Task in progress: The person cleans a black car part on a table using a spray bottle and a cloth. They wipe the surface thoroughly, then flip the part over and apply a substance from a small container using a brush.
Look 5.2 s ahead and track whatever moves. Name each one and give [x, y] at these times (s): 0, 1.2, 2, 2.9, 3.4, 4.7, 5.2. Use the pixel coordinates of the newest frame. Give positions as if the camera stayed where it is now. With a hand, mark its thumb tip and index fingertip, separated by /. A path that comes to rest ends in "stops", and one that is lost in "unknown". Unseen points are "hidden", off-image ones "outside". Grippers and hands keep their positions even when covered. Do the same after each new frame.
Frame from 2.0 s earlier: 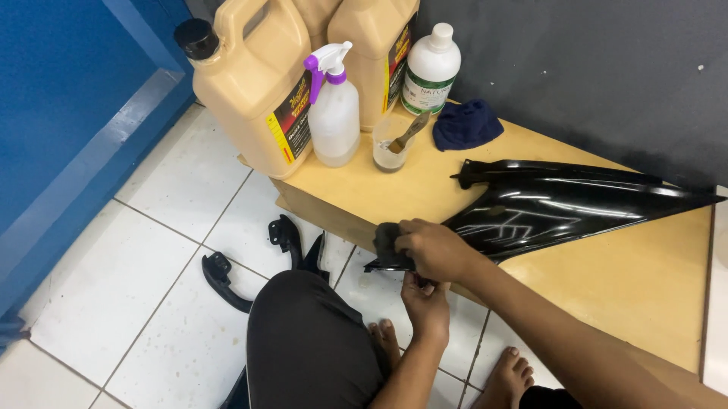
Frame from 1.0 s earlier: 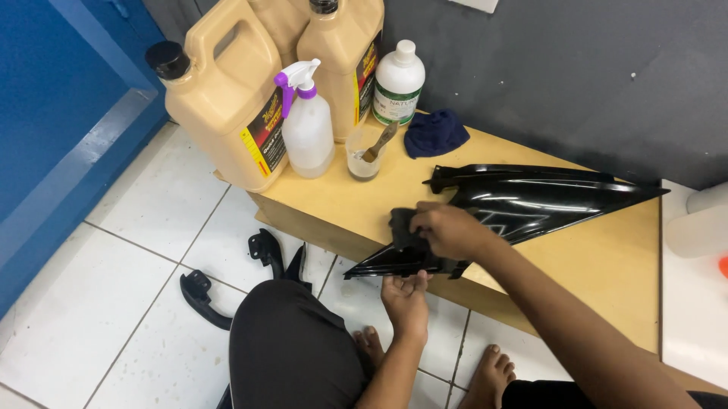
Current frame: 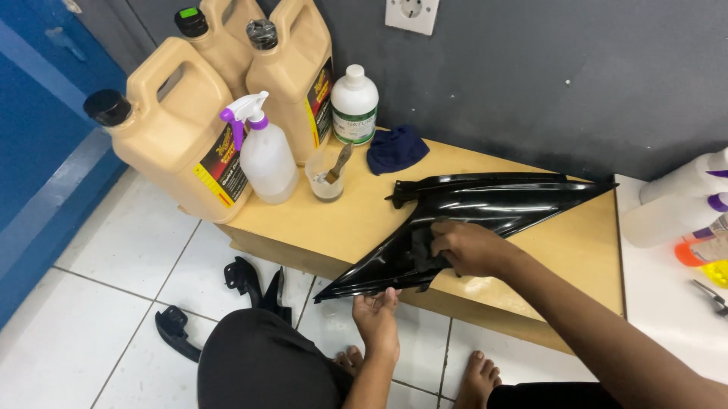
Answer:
black plastic body panel: [461, 210] [466, 216] [460, 216] [505, 250] [509, 255] [500, 250] [502, 246]
black cloth: [424, 243] [548, 215] [615, 223] [620, 244] [627, 242] [605, 250] [602, 249]
left hand: [392, 289]/[381, 282] [404, 291]/[413, 222] [388, 295]/[383, 236] [395, 251]/[397, 224] [422, 192]/[408, 201] [438, 196]/[427, 177] [502, 300]/[481, 250]
right hand: [447, 249]/[437, 259] [527, 237]/[546, 206] [533, 218]/[539, 183] [612, 240]/[598, 235] [609, 251]/[600, 247] [589, 257]/[587, 253] [583, 257]/[590, 257]

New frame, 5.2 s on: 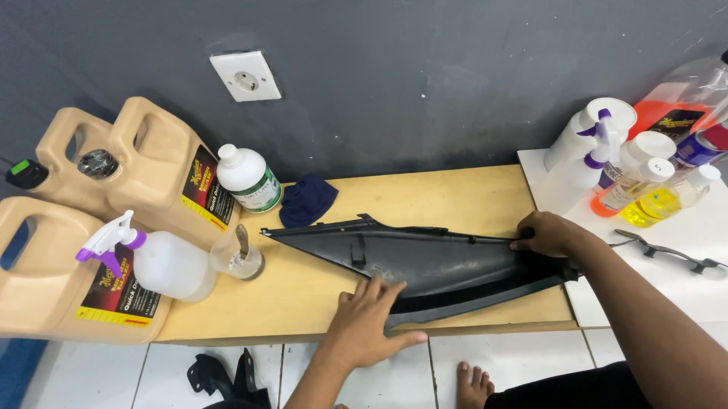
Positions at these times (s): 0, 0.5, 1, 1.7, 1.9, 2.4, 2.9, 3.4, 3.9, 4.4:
black plastic body panel: [430, 266] [426, 266] [422, 268] [422, 265] [428, 263] [449, 262] stops
black cloth: [526, 233] [516, 210] [510, 207] [496, 198] [494, 194] [501, 204] stops
small clear plastic cup: [238, 257] [238, 257] [238, 257] [238, 257] [238, 257] [238, 257] [230, 260] [233, 265] [312, 288] [359, 281]
small wooden-handled brush: [242, 242] [242, 242] [242, 242] [242, 242] [242, 242] [242, 242] [245, 242] [236, 257] [307, 271] [366, 270]
left hand: [427, 335]/[404, 283] [409, 323]/[411, 299] [412, 327]/[412, 301] [412, 328]/[410, 297] [407, 329]/[410, 291] [266, 278]/[236, 273] [263, 265]/[217, 255] [267, 273]/[228, 252] [333, 310]/[310, 263] [374, 308]/[352, 255]
right hand: [513, 246]/[521, 242] [487, 222]/[511, 220] [506, 200]/[512, 182] [495, 227]/[500, 186] [491, 221]/[492, 185] [334, 237]/[334, 214] [242, 243]/[248, 225] [235, 250]/[239, 250] [309, 271]/[313, 267] [369, 268]/[364, 264]

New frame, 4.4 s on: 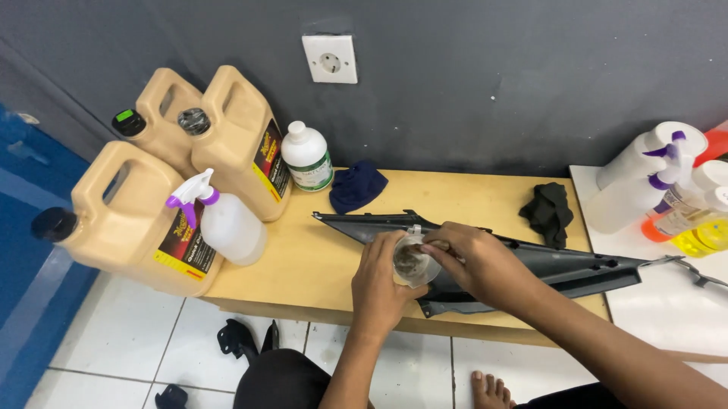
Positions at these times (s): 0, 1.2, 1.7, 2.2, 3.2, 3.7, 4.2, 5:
small clear plastic cup: [414, 260] [432, 272] [425, 269] [422, 267] [424, 271] [433, 274] [435, 275] [424, 270]
small wooden-handled brush: [428, 249] [455, 260] [439, 265] [436, 260] [437, 261] [456, 261] [448, 263] [452, 268]
left hand: [423, 289]/[407, 237] [441, 302]/[429, 250] [446, 291]/[422, 248] [437, 295]/[418, 246] [439, 293]/[420, 248] [447, 297]/[425, 252] [450, 303]/[429, 251] [436, 294]/[417, 248]
right hand: [427, 249]/[421, 245] [460, 244]/[456, 268] [459, 281]/[437, 272] [457, 275]/[440, 263] [458, 281]/[438, 267] [465, 251]/[455, 263] [472, 283]/[458, 267] [468, 261]/[455, 270]

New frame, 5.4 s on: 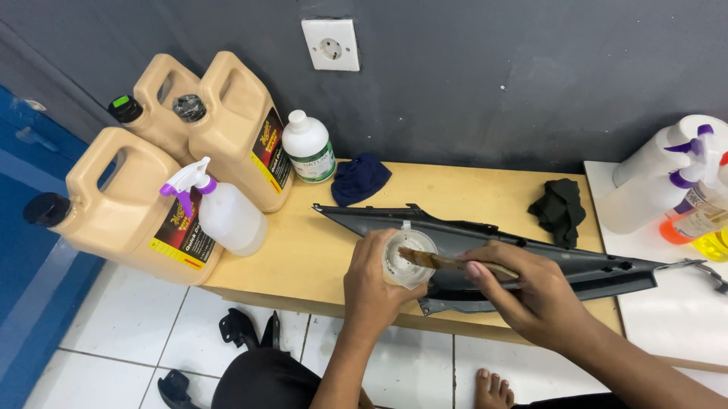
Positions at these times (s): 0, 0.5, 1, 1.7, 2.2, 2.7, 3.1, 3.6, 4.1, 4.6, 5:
black plastic body panel: [466, 248] [466, 248] [466, 248] [466, 248] [466, 248] [481, 254] [482, 258] [471, 252] [468, 256] [467, 255] [455, 271]
small clear plastic cup: [409, 258] [367, 245] [318, 246] [294, 235] stops
small wooden-handled brush: [449, 264] [474, 214] [474, 219] [479, 218] [470, 221] [473, 229] [467, 217] [466, 219] [448, 219] [448, 210] [424, 211]
left hand: [425, 282]/[401, 237] [388, 265]/[357, 233] [337, 255]/[306, 241] [317, 242]/[268, 228] [421, 271]/[395, 258] [427, 288]/[431, 281] stops
right hand: [473, 271]/[463, 261] [509, 196]/[493, 205] [496, 202]/[485, 212] [505, 200]/[496, 208] [488, 209]/[479, 217] [485, 217]/[481, 230] [481, 211]/[475, 213] [476, 209]/[470, 212] [445, 215]/[440, 221] [460, 199]/[457, 212] [427, 230]/[425, 223]

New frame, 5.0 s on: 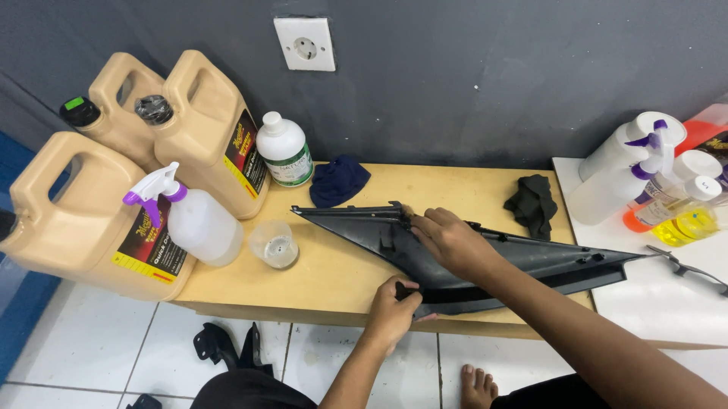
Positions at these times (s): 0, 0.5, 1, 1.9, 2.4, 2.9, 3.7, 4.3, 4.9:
black plastic body panel: [453, 273] [451, 264] [447, 271] [449, 264] [438, 259] [432, 261] [438, 258] [430, 262] [449, 253]
small wooden-handled brush: [411, 214] [414, 214] [409, 214] [403, 214] [386, 208] [384, 211] [382, 206] [349, 207] [330, 211]
right hand: [414, 233]/[412, 225] [429, 211]/[424, 211] [417, 228]/[414, 217] [404, 205]/[407, 217] [397, 195]/[394, 204] [385, 197]/[387, 210] [380, 187]/[389, 208] [352, 190]/[362, 215] [332, 195]/[345, 219]

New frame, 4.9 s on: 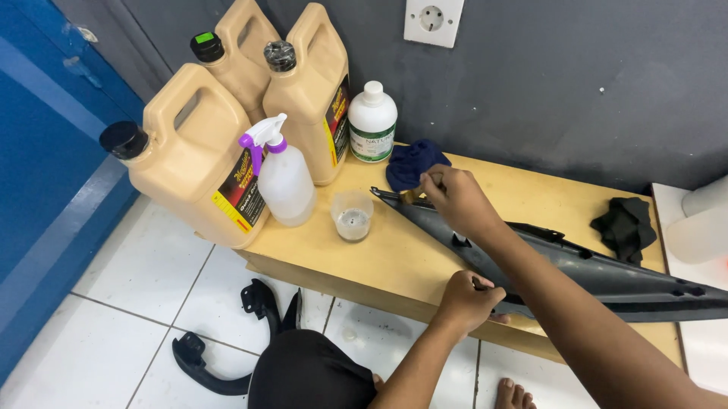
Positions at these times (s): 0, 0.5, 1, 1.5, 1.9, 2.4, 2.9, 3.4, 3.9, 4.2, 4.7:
black plastic body panel: [535, 259] [545, 260] [535, 262] [533, 260] [527, 257] [530, 259] [532, 262] [534, 264] [518, 263] stops
small wooden-handled brush: [419, 191] [442, 195] [402, 185] [420, 190] [393, 175] [417, 194] [425, 198] [427, 204] [455, 210] [482, 207] [461, 205]
right hand: [424, 176]/[433, 203] [443, 171]/[452, 197] [409, 173]/[410, 193] [424, 172]/[447, 189] [403, 162]/[407, 186] [430, 176]/[450, 185] [432, 180]/[453, 201] [424, 192]/[435, 214] [466, 193]/[481, 223] [494, 186]/[518, 212] [474, 198]/[467, 204]

